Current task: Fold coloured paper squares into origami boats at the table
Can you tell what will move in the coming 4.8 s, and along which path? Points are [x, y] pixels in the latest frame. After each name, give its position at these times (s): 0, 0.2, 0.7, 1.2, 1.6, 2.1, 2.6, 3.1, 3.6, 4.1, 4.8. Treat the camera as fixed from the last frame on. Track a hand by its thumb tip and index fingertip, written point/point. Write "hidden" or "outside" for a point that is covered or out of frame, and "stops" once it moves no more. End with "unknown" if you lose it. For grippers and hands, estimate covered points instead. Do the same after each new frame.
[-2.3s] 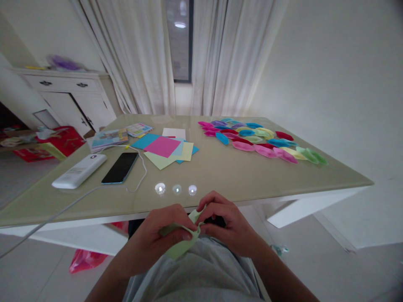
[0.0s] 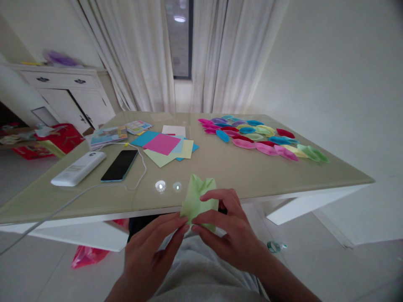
light green origami paper: [199, 202] [198, 202] [195, 201] [202, 208] [199, 211] [201, 210] [210, 223] [207, 220] [210, 221] [204, 222] [203, 220]
left hand: [180, 228]/[187, 222] [181, 226]/[185, 218] [181, 216]/[182, 208] [183, 214]/[188, 211] [188, 215]/[185, 201] [198, 220]/[194, 205] [194, 220]/[200, 210] [196, 220]/[198, 213] [197, 220]/[201, 212] [193, 214]/[195, 209] [192, 215]/[194, 205]
right hand: [195, 230]/[193, 224] [198, 228]/[197, 223] [203, 221]/[199, 221] [200, 224]/[196, 225] [198, 227]/[198, 227] [201, 223]/[203, 223] [199, 218]/[202, 212] [200, 214]/[201, 209] [199, 214]/[205, 217] stops

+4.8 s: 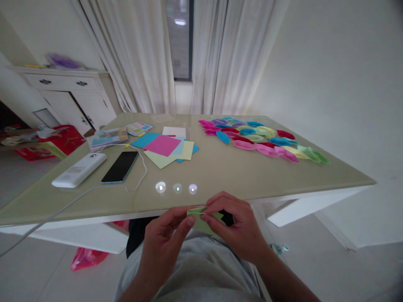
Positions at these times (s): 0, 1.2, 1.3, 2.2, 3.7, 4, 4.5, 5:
light green origami paper: [204, 222] [208, 227] [208, 227] [209, 225] [199, 206] stops
left hand: [193, 217]/[195, 207] [192, 215]/[195, 209] [192, 215]/[195, 209] [199, 219]/[202, 220] [187, 208]/[185, 208] [187, 209]/[186, 211] [183, 207]/[182, 219] [191, 211]/[189, 211]
right hand: [203, 215]/[205, 218] [205, 208]/[208, 207] [204, 208]/[205, 206] [207, 204]/[206, 207] [209, 204]/[211, 190] [213, 194]/[212, 195] stops

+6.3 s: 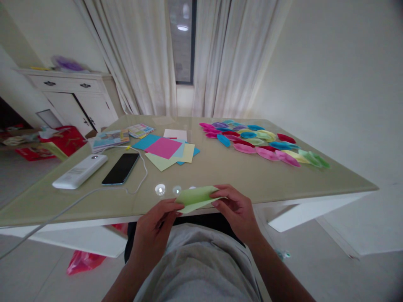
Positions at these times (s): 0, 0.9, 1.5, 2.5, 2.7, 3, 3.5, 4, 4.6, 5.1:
light green origami paper: [197, 199] [193, 201] [193, 198] [190, 204] [190, 203] [190, 200] [190, 203] [190, 205] stops
left hand: [175, 210]/[181, 207] [177, 205]/[180, 206] [177, 208]/[183, 203] [177, 214]/[182, 214] [174, 213]/[181, 211] [174, 213]/[180, 212] [175, 215]/[181, 216] [176, 215]/[181, 216] [177, 217]/[182, 222] [178, 220]/[182, 228]
right hand: [213, 200]/[211, 199] [207, 199]/[205, 203] [204, 202]/[203, 197] [207, 208]/[201, 211] [205, 209]/[199, 210] [205, 211]/[200, 206] [204, 213]/[202, 207] [206, 212]/[203, 212] stops

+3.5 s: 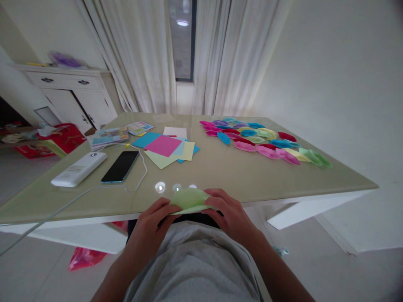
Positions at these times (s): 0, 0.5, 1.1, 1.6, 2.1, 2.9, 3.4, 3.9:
light green origami paper: [190, 200] [190, 203] [192, 203] [191, 206] [191, 206] [189, 214] [187, 219] [187, 225]
left hand: [175, 213]/[181, 213] [176, 213]/[181, 214] [176, 215]/[182, 220] [178, 218]/[182, 226] [176, 218]/[180, 222] [194, 225]/[196, 218] [188, 222]/[195, 219] [192, 228]/[192, 225]
right hand: [204, 211]/[202, 205] [206, 210]/[203, 210] [208, 209]/[204, 211] [206, 210]/[205, 211] [207, 209]/[205, 203] [195, 221]/[197, 218] [206, 222]/[197, 220] [198, 227]/[198, 226]

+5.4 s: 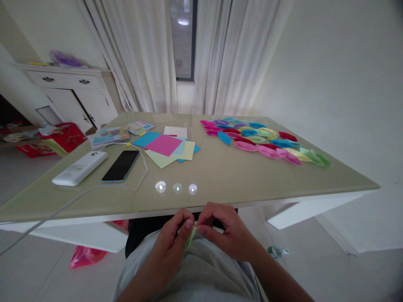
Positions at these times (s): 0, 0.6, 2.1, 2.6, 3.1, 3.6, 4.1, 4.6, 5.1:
light green origami paper: [190, 235] [189, 237] [194, 233] [191, 233] [190, 232] [191, 226] [190, 226] [194, 239] [194, 249]
left hand: [192, 219]/[192, 232] [190, 219]/[191, 234] [188, 227]/[196, 232] [190, 229]/[193, 218] [190, 233]/[196, 227] [201, 241]/[196, 240] [200, 246]/[200, 246] [192, 238]/[193, 245] [192, 233]/[192, 247]
right hand: [197, 230]/[199, 231] [195, 232]/[198, 232] [195, 226]/[198, 228] [198, 223]/[199, 227] [197, 231]/[202, 232] [206, 244]/[206, 246] [212, 246]/[205, 248] [204, 246]/[203, 246] [202, 246]/[203, 247]

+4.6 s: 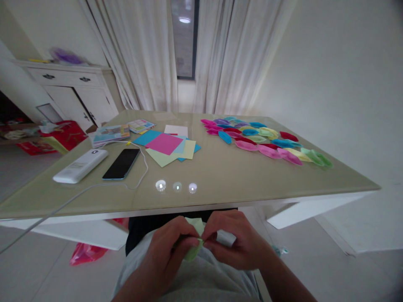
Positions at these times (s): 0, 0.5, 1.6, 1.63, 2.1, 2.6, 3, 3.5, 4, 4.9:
light green origami paper: [194, 237] [194, 248] [199, 244] [199, 244] [199, 243] [200, 244] [200, 245] [202, 244] [189, 214] [188, 212]
left hand: [192, 236]/[193, 243] [192, 232]/[192, 246] [192, 234]/[200, 238] [192, 233]/[200, 237] [193, 239]/[203, 236] [193, 234]/[198, 238] [192, 233]/[196, 234] [192, 231]/[195, 236] [188, 245]/[198, 241] [181, 215]/[173, 210]
right hand: [204, 245]/[203, 245] [202, 245]/[204, 246] [202, 239]/[203, 237] [201, 239]/[203, 237] [198, 238]/[204, 235] [199, 237]/[202, 237] [200, 236]/[200, 234] [198, 233]/[198, 232] [196, 243]/[196, 231] [203, 214]/[205, 218]

